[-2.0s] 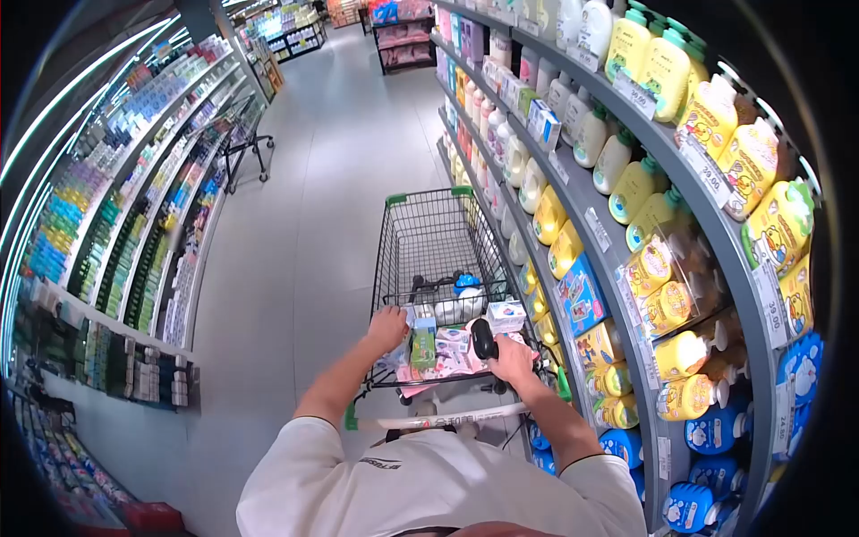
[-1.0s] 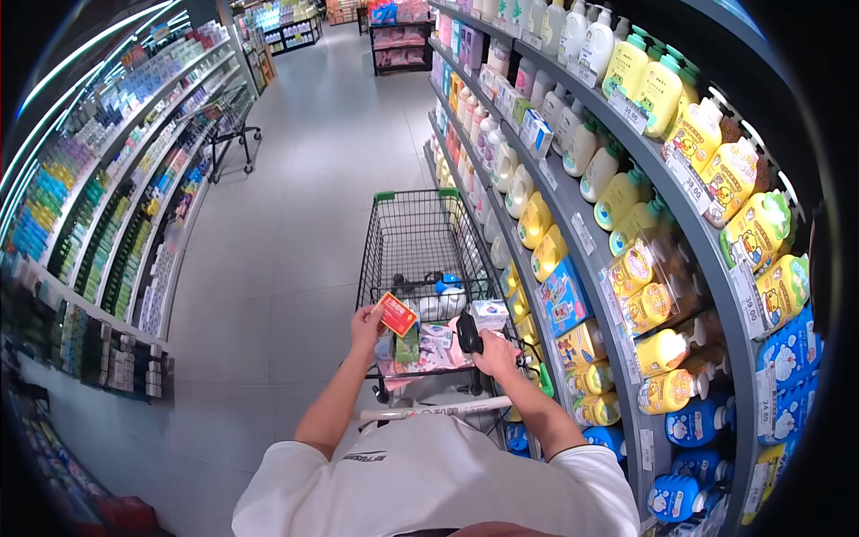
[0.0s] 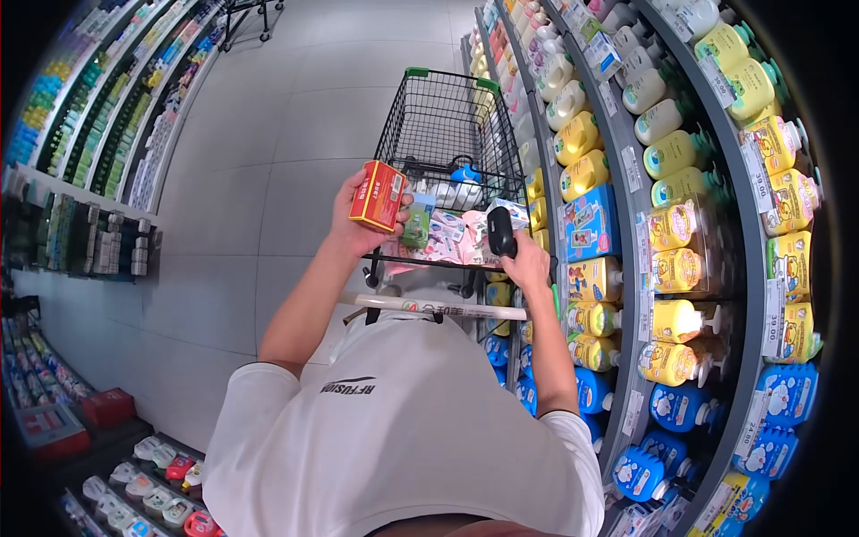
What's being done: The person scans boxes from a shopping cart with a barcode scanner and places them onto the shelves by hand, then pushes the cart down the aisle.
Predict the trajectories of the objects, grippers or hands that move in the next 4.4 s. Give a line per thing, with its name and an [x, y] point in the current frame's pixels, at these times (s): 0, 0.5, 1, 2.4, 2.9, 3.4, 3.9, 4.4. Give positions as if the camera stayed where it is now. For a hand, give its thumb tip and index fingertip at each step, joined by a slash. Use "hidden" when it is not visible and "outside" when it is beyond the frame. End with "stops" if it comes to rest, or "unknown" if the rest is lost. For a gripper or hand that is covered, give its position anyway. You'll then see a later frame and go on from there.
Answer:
black barcode scanner: [501, 232] [511, 292] [527, 292] [523, 262] [525, 259] [527, 256] [529, 254] [519, 265]
red box with yellow edges: [378, 197] [418, 213] [442, 262] [612, 394] [663, 421] [652, 409] stops
left hand: [360, 169]/[405, 182] [413, 183]/[444, 196] [462, 250]/[463, 259] [653, 402]/[651, 384] [663, 430]/[679, 432] [663, 407]/[676, 413] [600, 353]/[620, 348] [465, 294]/[454, 284]
right hand: [506, 255]/[514, 237] [507, 315]/[517, 293] [522, 319]/[537, 305] [518, 324]/[528, 304] [517, 280]/[533, 261] [516, 273]/[530, 249] [529, 283]/[540, 265] [524, 289]/[537, 277]

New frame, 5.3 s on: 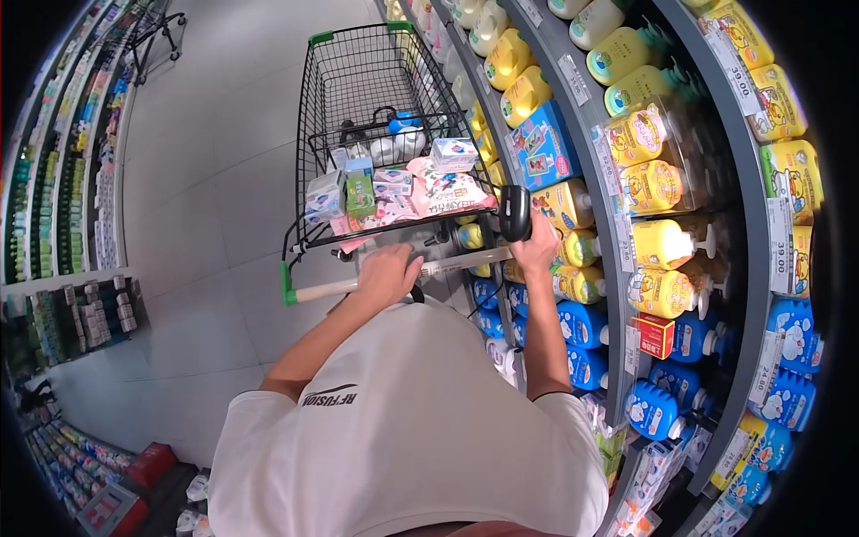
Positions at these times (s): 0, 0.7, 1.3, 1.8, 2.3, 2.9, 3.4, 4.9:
shopping cart with green corners: [387, 148] [380, 130] [376, 129] [376, 126] [380, 125] [402, 115] [424, 108] [413, 131]
black barcode scanner: [515, 213] [470, 210] [448, 199] [451, 183] [447, 183] [438, 198] stops
white and blue soap box: [454, 153] [454, 153] [454, 153] [454, 153] [454, 153] [454, 153] [466, 146] [375, 163]
left hand: [418, 261]/[409, 254] [421, 262]/[415, 258] [422, 261]/[415, 251] [419, 255]/[412, 246] [361, 175]/[357, 168] [414, 165]/[412, 148] [462, 154]/[464, 132] [386, 182]/[383, 169]
right hand: [514, 223]/[527, 213] [477, 224]/[482, 202] [460, 222]/[463, 204] [458, 210]/[470, 189] [453, 208]/[467, 192] [456, 215]/[467, 197] [464, 218]/[470, 198] [456, 219]/[463, 210]

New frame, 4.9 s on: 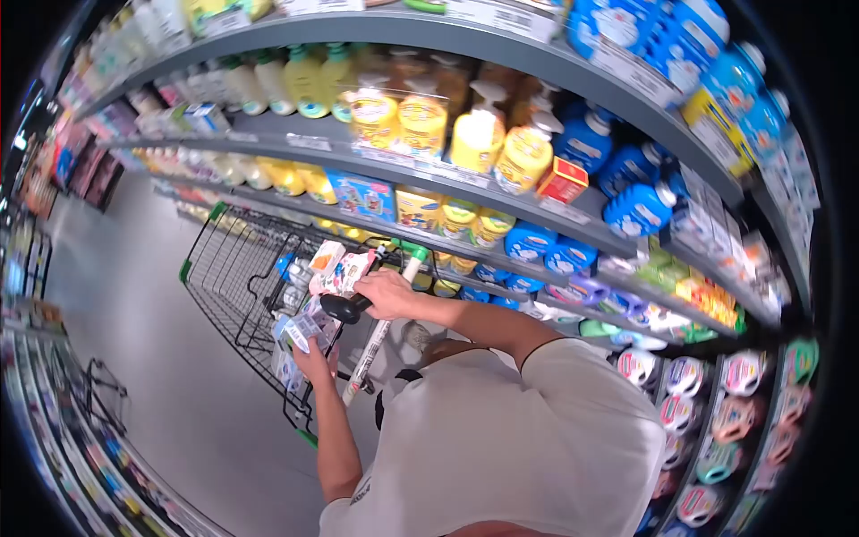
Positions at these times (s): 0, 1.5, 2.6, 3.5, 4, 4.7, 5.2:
shopping cart with green corners: [282, 295] [347, 267] [337, 269] [308, 293] [294, 309] [271, 329] [242, 327]
black barcode scanner: [344, 307] [380, 309] [370, 316] [367, 316] [370, 318] [357, 325] [314, 319]
white and blue soap box: [298, 330] [615, 187] [594, 196] stops
left hand: [312, 336]/[303, 330] [627, 194]/[621, 147] [614, 206]/[617, 169] [346, 372]/[329, 377] [358, 378]/[342, 384] [349, 338]/[334, 336] [321, 340]/[322, 337]
right hand: [369, 304]/[364, 294] [394, 309]/[377, 283] [388, 316]/[376, 289] [389, 314]/[383, 301] [391, 313]/[385, 302] [378, 328]/[371, 315] [331, 323]/[326, 309]

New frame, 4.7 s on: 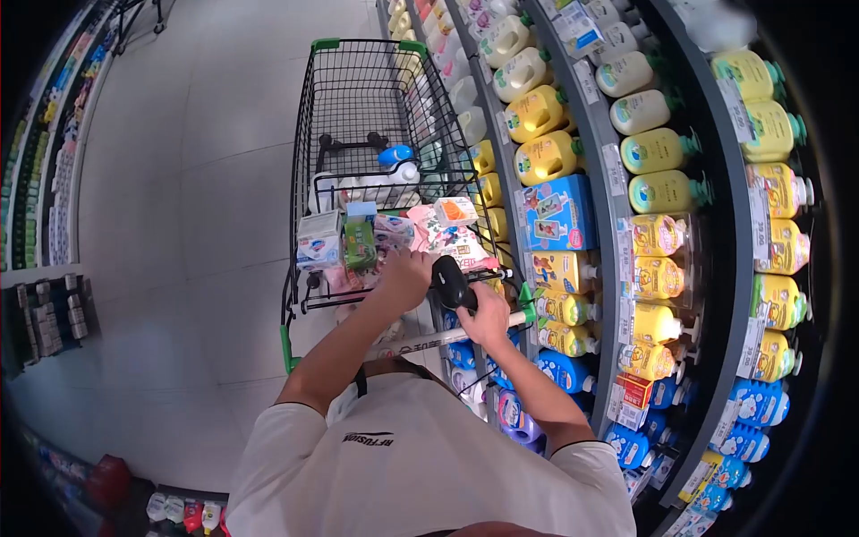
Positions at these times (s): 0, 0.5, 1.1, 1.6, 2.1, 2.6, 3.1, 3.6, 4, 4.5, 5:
shopping cart with green corners: [387, 181] [360, 140] [349, 56] [327, 24] outside outside outside outside outside outside outside
black barcode scanner: [451, 283] [432, 233] [408, 124] [378, 65] [359, 14] outside outside outside stops
white and orange soap box: [455, 211] [455, 211] [455, 211] [455, 211] [455, 211] [455, 211] [455, 211] [455, 211] [455, 211] [455, 211] outside
left hand: [427, 277]/[420, 260] [401, 244]/[402, 241] [378, 139]/[375, 139] [358, 78]/[355, 79] [338, 24]/[335, 27] outside outside outside outside outside outside
right hand: [462, 307]/[470, 293] [442, 257]/[453, 243] [421, 146]/[431, 135] [390, 81]/[394, 68] [367, 22]/[373, 15] outside outside outside stops

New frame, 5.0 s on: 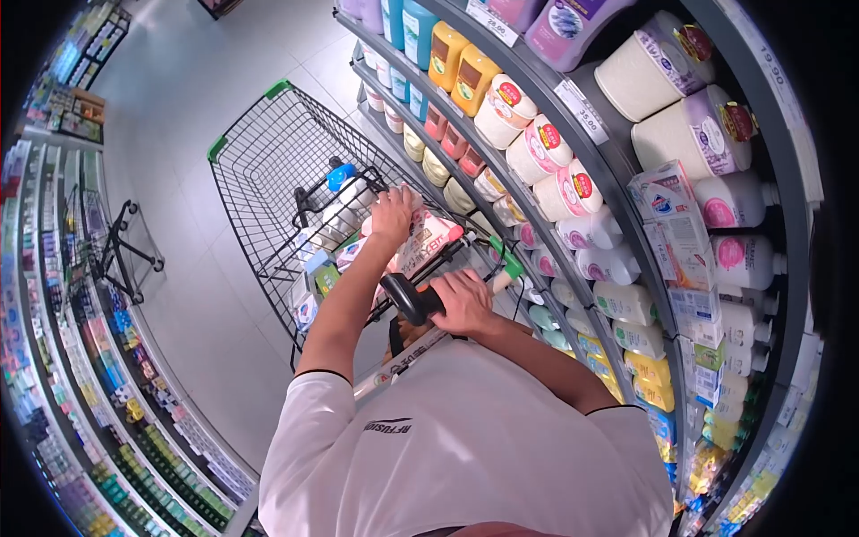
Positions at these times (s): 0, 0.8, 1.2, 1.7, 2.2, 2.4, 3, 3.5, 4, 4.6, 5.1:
shopping cart with green corners: [329, 222] [311, 225] [299, 214] [299, 200] [299, 201] [295, 194] [321, 191] [329, 188] [331, 185] [328, 181] [319, 204]
black barcode scanner: [408, 298] [372, 284] [366, 272] [371, 271] [392, 278] [408, 281] [420, 286] [432, 282] [432, 280] [426, 275] [382, 268]
white and orange soap box: [407, 199] [363, 226] [362, 215] [324, 235] [340, 219] [376, 170] [598, 73] [576, 73] [576, 80] [585, 82] [588, 73]
left hand: [403, 218]/[403, 190] [322, 236]/[318, 236] [310, 230]/[310, 227] [286, 238]/[312, 231] [311, 226]/[336, 202] [361, 177]/[389, 155] [652, 99]/[649, 64] [612, 70]/[629, 61] [615, 67]/[624, 64] [613, 69]/[617, 64] [267, 160]/[250, 134]
right hand: [434, 306]/[434, 286] [417, 296]/[404, 265] [409, 286]/[400, 260] [409, 280]/[410, 260] [405, 282]/[407, 255] [404, 279]/[405, 246] [405, 278]/[408, 256] [405, 275]/[407, 249] [404, 273]/[406, 246] stops

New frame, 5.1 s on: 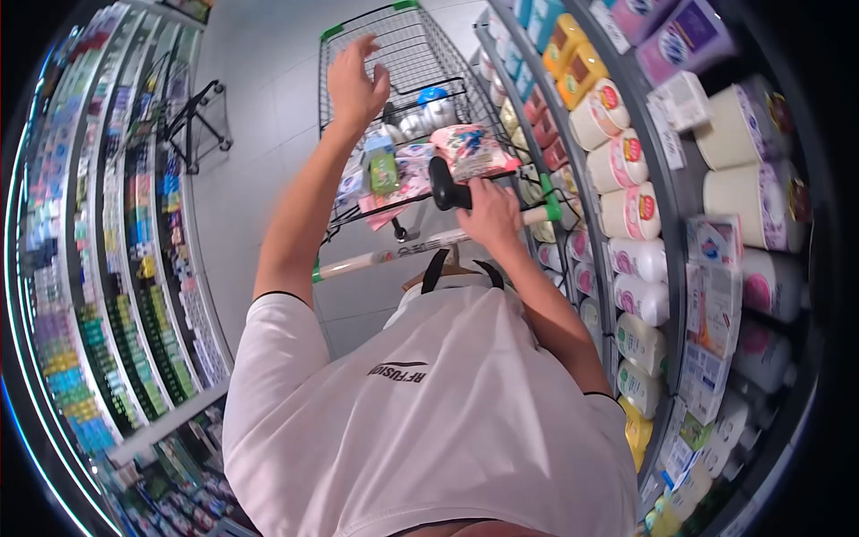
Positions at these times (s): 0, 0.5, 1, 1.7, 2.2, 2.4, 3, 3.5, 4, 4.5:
shopping cart with green corners: [409, 128] [399, 129] [393, 125] [390, 123] [401, 123] [405, 114] stops
black barcode scanner: [446, 185] [439, 181] [438, 184] [438, 185] [445, 181] [449, 164] [483, 166] stops
white and blue soap box: [352, 184] [354, 178] [348, 163] [255, 168] [344, 191] [348, 188] [365, 176] [551, 179] [745, 163] [723, 153]
left hand: [381, 64]/[375, 39] [360, 198]/[357, 169] [365, 183]/[349, 160] [249, 150]/[289, 131] [347, 182]/[363, 179] [349, 180]/[364, 178] [385, 191]/[359, 158] [501, 222]/[496, 158] [677, 177]/[703, 107] [685, 175]/[736, 141]
right hand: [462, 209]/[470, 188] [462, 204]/[471, 190] [463, 207]/[471, 189] [463, 207]/[470, 191] [464, 208]/[477, 186] [468, 188]/[482, 169] [411, 177]/[430, 161] [550, 192]/[599, 164] [730, 175]/[775, 177] [710, 170]/[748, 165]

